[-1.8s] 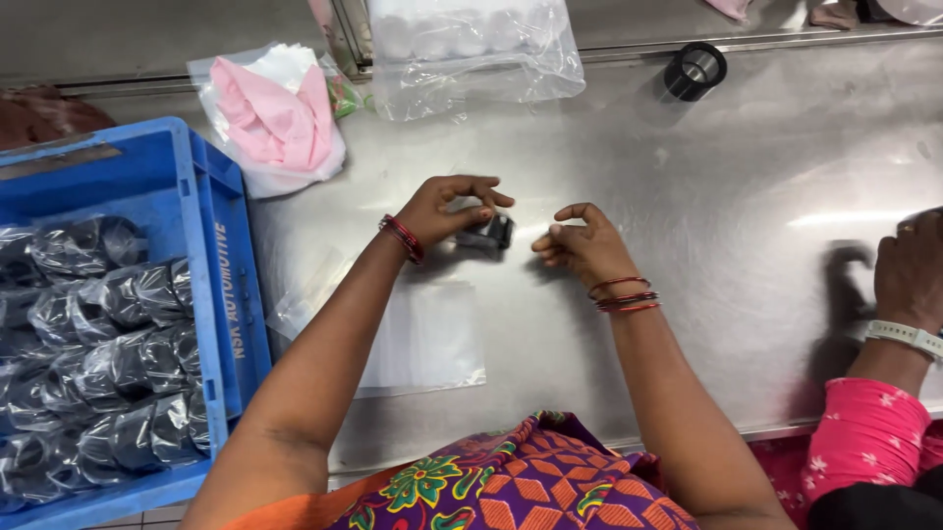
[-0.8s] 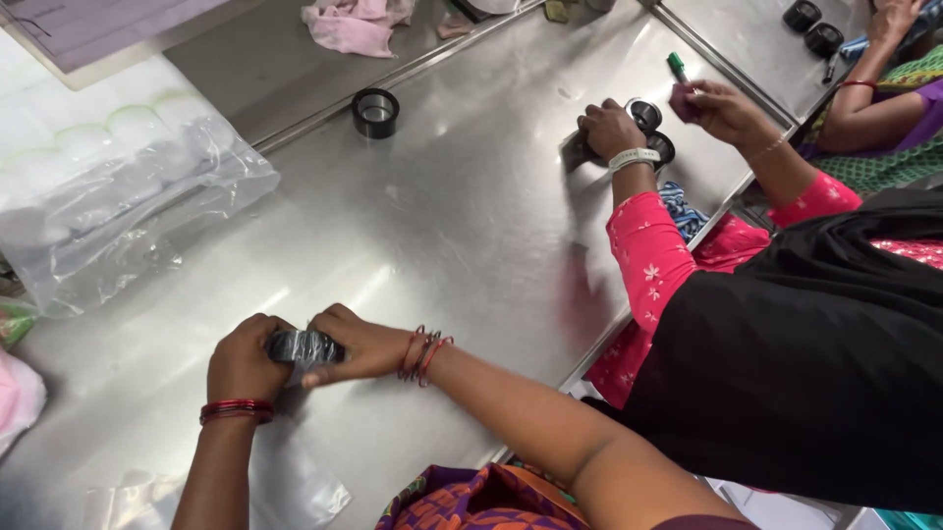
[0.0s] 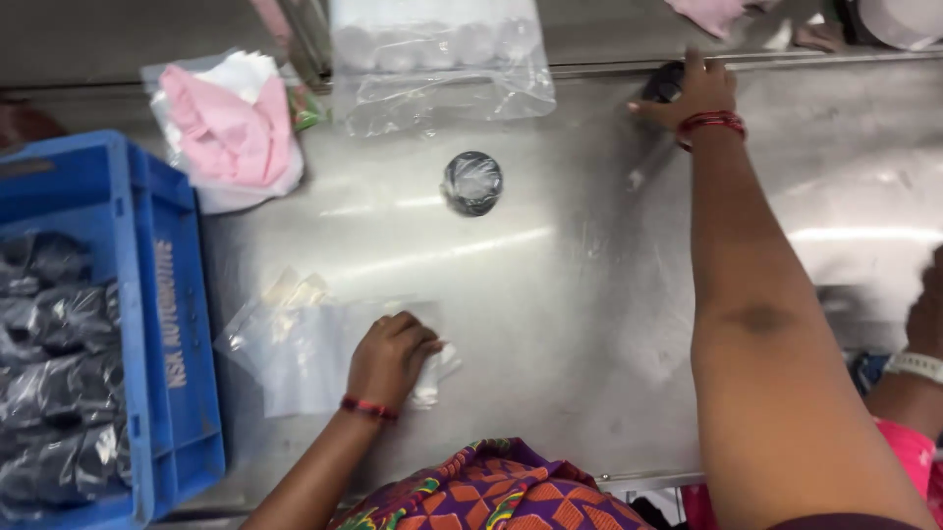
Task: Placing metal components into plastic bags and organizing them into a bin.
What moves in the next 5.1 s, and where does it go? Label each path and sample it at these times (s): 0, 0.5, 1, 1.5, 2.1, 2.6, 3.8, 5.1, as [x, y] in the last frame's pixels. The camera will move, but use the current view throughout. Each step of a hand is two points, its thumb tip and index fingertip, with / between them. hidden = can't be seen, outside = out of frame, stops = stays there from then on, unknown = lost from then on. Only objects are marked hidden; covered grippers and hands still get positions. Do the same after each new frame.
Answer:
black metal ring: [666, 88] [513, 294] [434, 348] [466, 321] [494, 183] stops
black metal ring: hidden [630, 238] [630, 238] [630, 238] [631, 223] [487, 318] [497, 267] [457, 243]
black metal ring: hidden hidden hidden hidden hidden [695, 205] [695, 205] [435, 336]
small clear plastic bag: [427, 361] [434, 327] [428, 365] [463, 327] [494, 180] stops
small clear plastic bag: hidden hidden hidden hidden [410, 344] [417, 295] [498, 264] [459, 239]
small clear plastic bag: hidden hidden hidden hidden hidden hidden [416, 327] [450, 351]
left hand: [439, 348]/[434, 346] [452, 326]/[449, 320] [440, 333]/[440, 326] [457, 318]/[464, 293] [428, 335]/[426, 335] [461, 307]/[459, 303] [447, 323]/[438, 302] [441, 309]/[440, 304]
right hand: [630, 110]/[696, 41] [508, 318]/[509, 262] [452, 369]/[448, 305] [475, 342]/[481, 306] [588, 226]/[635, 175] [495, 317]/[504, 267] [510, 280]/[516, 256] [445, 357]/[446, 288]

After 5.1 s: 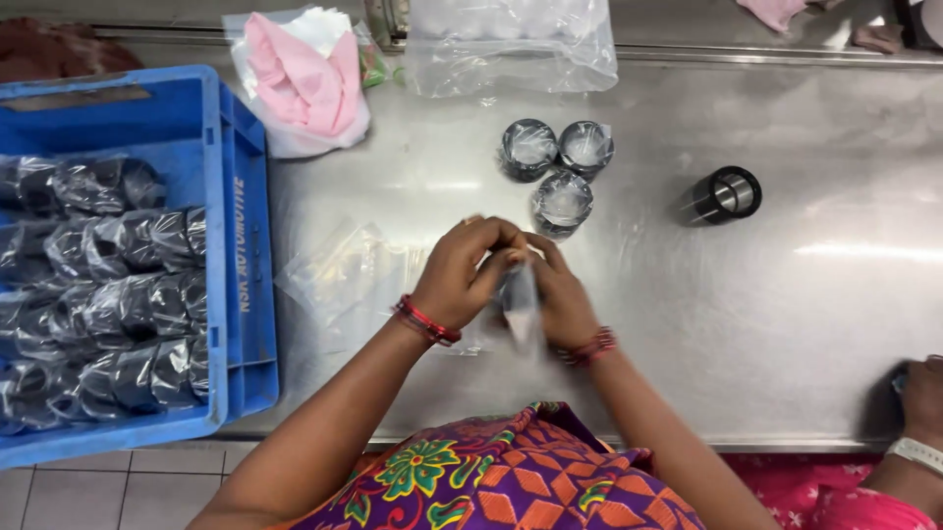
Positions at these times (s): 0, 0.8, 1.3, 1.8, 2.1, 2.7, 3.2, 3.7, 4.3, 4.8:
black metal ring: [561, 202] [561, 202] [561, 202] [561, 202] [561, 202] [561, 202] [523, 219] [524, 211] outside [110, 178]
black metal ring: [514, 284] [516, 256] [448, 187] [448, 187] [448, 187] [448, 187] [457, 196] [479, 207] [33, 190] [100, 183]
black metal ring: [725, 194] [725, 194] [684, 205] [489, 281] [485, 282] [488, 269] [535, 213] [545, 204] outside [115, 176]
small clear plastic bag: [561, 199] [561, 199] [561, 199] [561, 199] [561, 199] [561, 199] [523, 219] [522, 212] outside [86, 177]
small clear plastic bag: [517, 305] [516, 256] [448, 183] [448, 183] [448, 183] [448, 183] [458, 196] [482, 205] [67, 186] [130, 185]
small clear plastic bag: hidden [465, 297] [481, 294] [509, 274] [497, 295] [500, 264] [551, 206] [563, 194] [108, 144] [174, 178]
left hand: [519, 260]/[519, 254] [484, 292]/[477, 277] [484, 288]/[483, 285] [498, 278]/[495, 273] [477, 257]/[478, 253] [486, 275]/[480, 252] [478, 228]/[467, 162] [503, 242]/[488, 184] [128, 232]/[93, 124] [131, 223]/[154, 144]
right hand: [507, 312]/[516, 244] [522, 265]/[525, 239] [651, 216]/[676, 183] [530, 276]/[534, 247] [480, 313]/[481, 254] [493, 289]/[503, 268] [521, 230]/[563, 188] [528, 226]/[561, 171] [69, 215]/[71, 109] [143, 151]/[151, 137]

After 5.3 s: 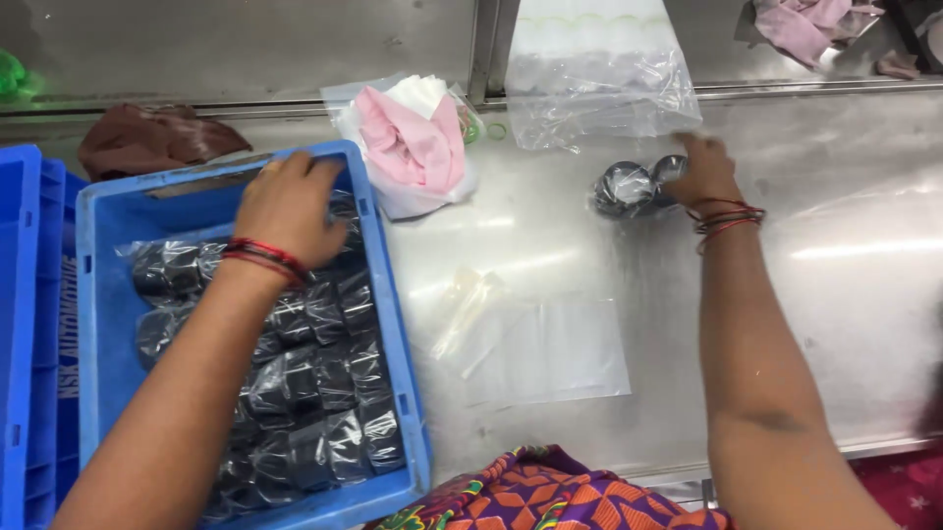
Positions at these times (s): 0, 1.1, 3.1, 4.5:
black metal ring: [623, 188] [503, 204] hidden [223, 236]
black metal ring: [672, 177] [551, 223] hidden [281, 225]
small clear plastic bag: [626, 185] [503, 204] hidden [223, 236]
small clear plastic bag: [672, 177] [551, 223] hidden [281, 225]
left hand: [343, 232]/[340, 177] [520, 204]/[511, 168] [275, 166]/[285, 169] [475, 363]/[451, 326]
right hand: [661, 178]/[668, 133] [542, 265]/[539, 182] [649, 351]/[628, 334] [614, 358]/[611, 342]

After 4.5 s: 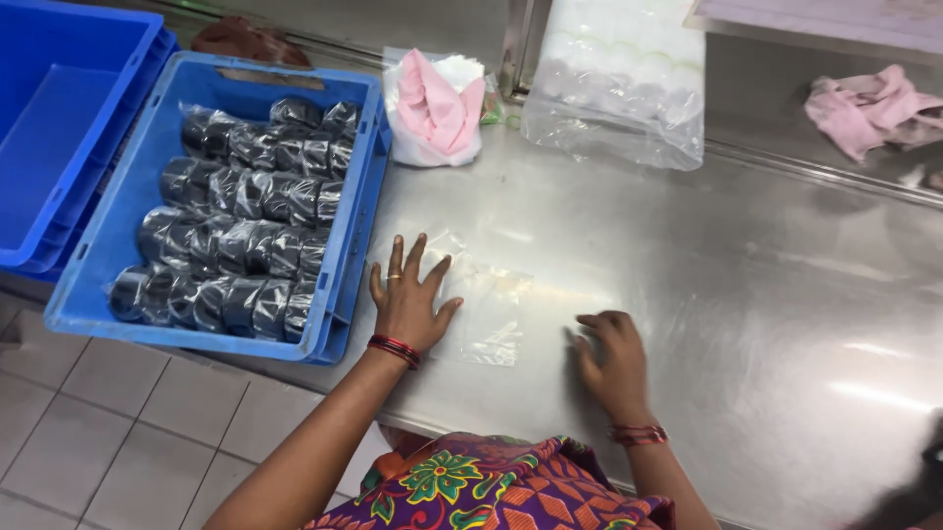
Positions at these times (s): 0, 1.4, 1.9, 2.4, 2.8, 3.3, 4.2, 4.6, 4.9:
clear packet of green rubber bands: [494, 112] [494, 112] [494, 112] [486, 117] [482, 121] [484, 122] [455, 222] [459, 235] [449, 252]
green rubber band: [513, 122] [513, 122] [513, 122] [513, 122] [513, 122] [519, 161] [532, 243] [487, 254] [447, 220]
left hand: [454, 300]/[444, 260] [504, 231]/[495, 201] [498, 174]/[477, 141] [474, 98]/[480, 88] [483, 104]/[483, 91] [484, 116]/[480, 94] [503, 210]/[507, 207] [491, 252]/[501, 232] [481, 258]/[491, 240]

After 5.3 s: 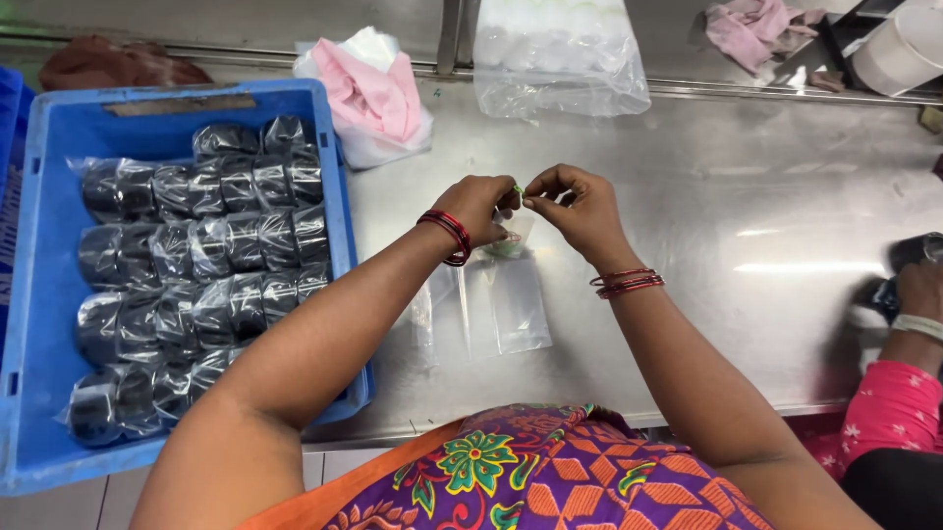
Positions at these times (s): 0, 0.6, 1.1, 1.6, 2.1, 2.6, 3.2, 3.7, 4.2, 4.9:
clear packet of green rubber bands: [507, 240] [504, 242] [500, 242] [499, 241] [495, 247] [489, 255] [508, 228] [509, 221] [492, 223] [495, 204]
green rubber band: [519, 193] [513, 210] [508, 219] hidden hidden hidden hidden hidden hidden hidden
left hand: [511, 237]/[509, 207] [506, 243]/[508, 209] [504, 244]/[507, 208] [493, 234]/[506, 208] [492, 229]/[508, 208] [497, 226]/[508, 217] [513, 200]/[519, 193] [518, 190]/[522, 184] [518, 192]/[520, 186] [500, 166]/[498, 168]
right hand: [528, 200]/[534, 194] [524, 212]/[529, 205] [521, 218]/[523, 209] [527, 241]/[526, 226] [519, 250]/[521, 224] [512, 256]/[507, 244] [525, 220]/[523, 210] [533, 209]/[529, 202] [523, 240]/[502, 223] [524, 183]/[523, 176]

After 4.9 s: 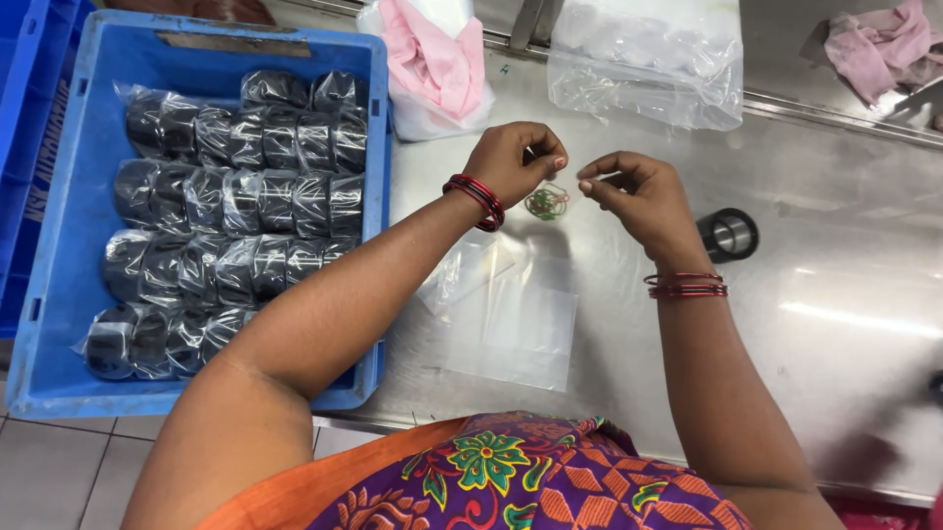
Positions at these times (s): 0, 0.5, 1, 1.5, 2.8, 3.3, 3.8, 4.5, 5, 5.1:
black metal ring: [726, 236] [726, 236] [726, 236] [701, 213] [618, 336] [613, 309] [640, 279] [606, 240] stops
black metal ring: hidden hidden hidden hidden [757, 250] [757, 250] [757, 250] [676, 347] [676, 341] [643, 337]
small clear plastic bag: [516, 324] [516, 324] [516, 324] [516, 324] [608, 345] [598, 309] [632, 278] [608, 237] stops
small clear plastic bag: hidden hidden hidden hidden hidden hidden [560, 322] [602, 329] [601, 323] [586, 326]
clear packet of green rubber bands: [547, 200] [519, 64] [511, 69] stops
left hand: [562, 162]/[559, 164] [513, 113]/[474, 58] [511, 131]/[482, 77] [569, 201]/[580, 169] [650, 320]/[652, 317] [595, 316]/[600, 290] [576, 329]/[577, 306] [597, 326]/[595, 319] [600, 319]/[602, 314] [587, 336]/[585, 313]
right hand: [584, 186]/[585, 177] [536, 48]/[540, 40] [582, 43]/[581, 24] [669, 244]/[702, 186] [621, 360]/[614, 299] [616, 336]/[623, 303] [638, 309]/[640, 276] [633, 339]/[629, 293] [581, 338]/[589, 300] [581, 326]/[588, 299]

